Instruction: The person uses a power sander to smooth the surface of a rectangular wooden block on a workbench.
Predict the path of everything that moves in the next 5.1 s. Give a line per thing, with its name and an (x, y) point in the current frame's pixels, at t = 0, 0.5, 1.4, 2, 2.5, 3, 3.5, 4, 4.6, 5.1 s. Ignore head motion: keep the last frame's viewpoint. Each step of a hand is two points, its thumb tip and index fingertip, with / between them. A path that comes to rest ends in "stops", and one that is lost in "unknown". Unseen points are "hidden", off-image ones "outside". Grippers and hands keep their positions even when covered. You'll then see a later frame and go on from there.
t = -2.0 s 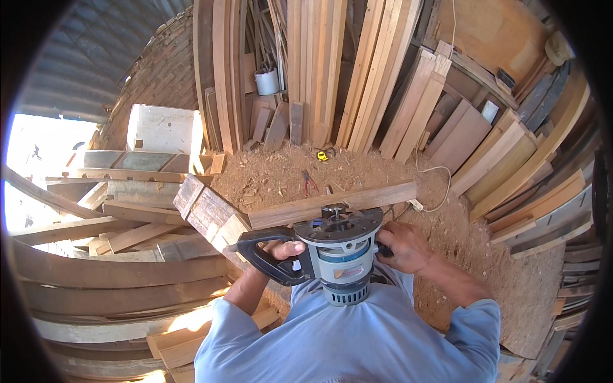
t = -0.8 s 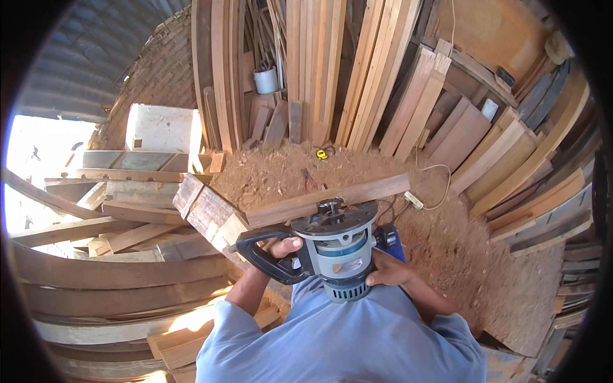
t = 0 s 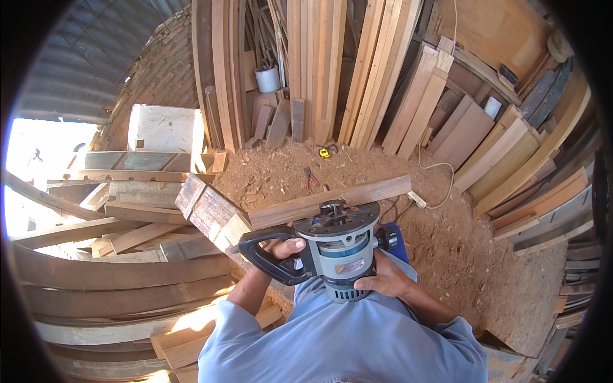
right hand: (356, 287)/(353, 245) (432, 179)/(431, 210) (391, 237)/(378, 230) (372, 278)/(353, 249) (347, 289)/(360, 239) (430, 182)/(429, 214) (390, 169)/(395, 195) (393, 250)/(382, 237) (385, 245)/(386, 232) (392, 231)/(381, 233)

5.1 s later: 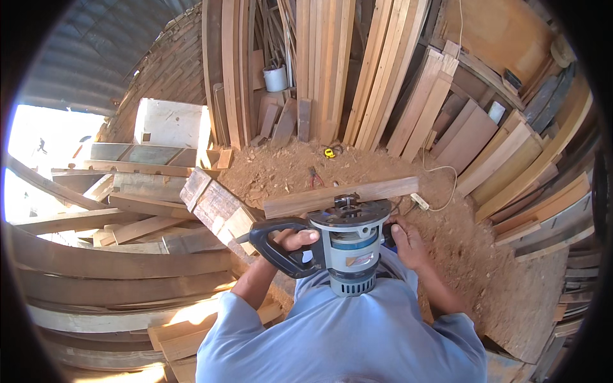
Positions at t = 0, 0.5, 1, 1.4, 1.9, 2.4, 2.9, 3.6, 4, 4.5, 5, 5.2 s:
grey and blue power router with wooden guide fence: (351, 250) (353, 250) (355, 215) (356, 188) (351, 199) (354, 210) (353, 208) (349, 207) (349, 206) (351, 206) stops
small rectangular wooden block: (241, 225) (241, 225) (241, 225) (241, 225) (241, 225) (241, 225) (242, 215) (239, 205) (236, 195) (240, 200) (244, 225) (252, 235)
right hand: (395, 225)/(384, 227) (389, 216)/(381, 229) (390, 242)/(382, 244) (351, 235)/(346, 234) (348, 223)/(346, 218) (360, 223)/(356, 225) stops

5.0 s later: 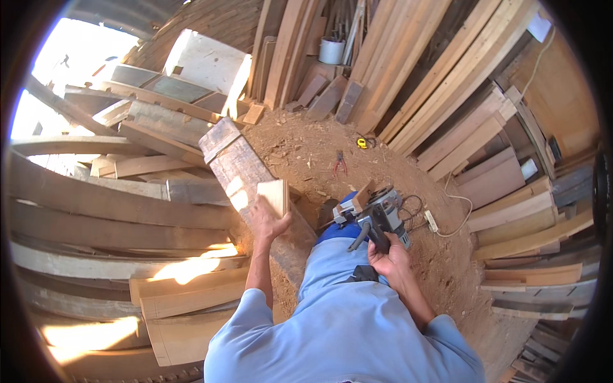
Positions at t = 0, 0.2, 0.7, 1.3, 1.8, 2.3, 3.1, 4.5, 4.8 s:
grey and blue power router with wooden guide fence: (385, 214) (389, 214) (390, 218) (416, 200) (398, 260) (397, 269) (393, 261) stops
small rectangular wooden block: (273, 199) (278, 212) (282, 223) stops
left hand: (289, 214)/(258, 193) (296, 231)/(278, 214) (374, 236)/(380, 238) (383, 202)/(395, 204) (369, 229)/(382, 225) (377, 230)/(388, 223) (375, 233)/(387, 219) (370, 234)/(382, 220) unknown
right hand: (386, 231)/(381, 232) (387, 232)/(381, 233) (392, 235)/(386, 235) (387, 243)/(376, 236) (439, 268)/(438, 244) (427, 286)/(426, 265) (427, 266)/(420, 249) (402, 295)/(399, 255) (466, 271)/(452, 278)

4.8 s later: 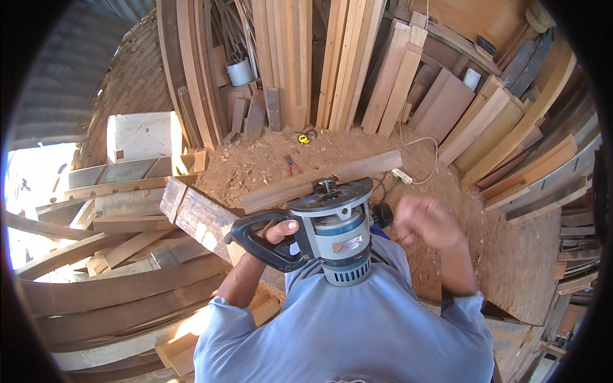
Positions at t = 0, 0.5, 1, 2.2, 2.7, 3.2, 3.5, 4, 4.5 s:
grey and blue power router with wooden guide fence: (338, 234) (337, 235) (337, 235) (338, 238) (345, 240) (347, 243) (348, 242) (352, 243) (353, 236)
right hand: (408, 210)/(403, 223) (384, 141)/(394, 173) (364, 258)/(344, 230) (402, 154)/(410, 183) (393, 224)/(379, 212) (392, 217)/(379, 212) (384, 216)/(380, 215) (386, 239)/(382, 218) (382, 231)/(381, 216)

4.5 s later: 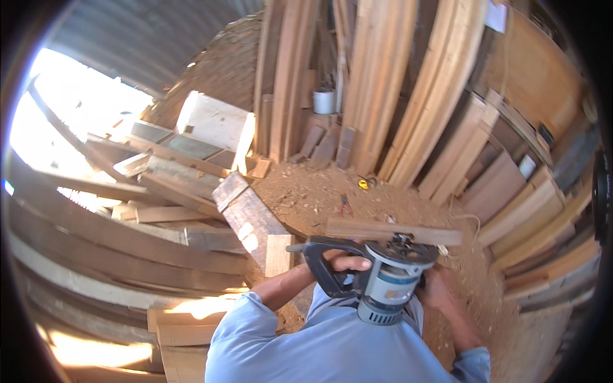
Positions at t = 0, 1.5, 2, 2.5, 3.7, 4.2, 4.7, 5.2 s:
grey and blue power router with wooden guide fence: (391, 281) (387, 281) (388, 276) (389, 282) (391, 284) (390, 279) (377, 274) (379, 275)
right hand: (416, 284)/(418, 271) (419, 285)/(418, 273) (418, 284)/(419, 272) (420, 287)/(420, 278) (424, 290)/(423, 283) (419, 287)/(419, 271) (403, 298)/(376, 273) (412, 289)/(380, 273)

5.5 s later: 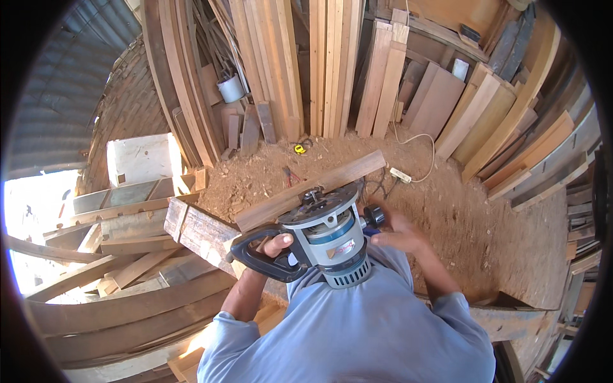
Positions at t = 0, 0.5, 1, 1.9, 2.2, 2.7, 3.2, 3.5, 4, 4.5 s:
grey and blue power router with wooden guide fence: (333, 240) (345, 245) (347, 248) (326, 160) (332, 145) (311, 148) (246, 161) (213, 167) (209, 192) (219, 206)
small rectangular wooden block: (235, 251) (235, 251) (235, 251) (235, 251) (235, 251) (234, 245) (204, 223) (198, 215) stops
right hand: (371, 240)/(365, 212) (380, 236)/(379, 224) (384, 240)/(382, 229) (317, 198)/(317, 193) (330, 163)/(330, 159) (318, 150)/(318, 151) (265, 168)/(264, 165) (239, 175)/(235, 169) (237, 207)/(234, 201) (242, 237)/(240, 232)

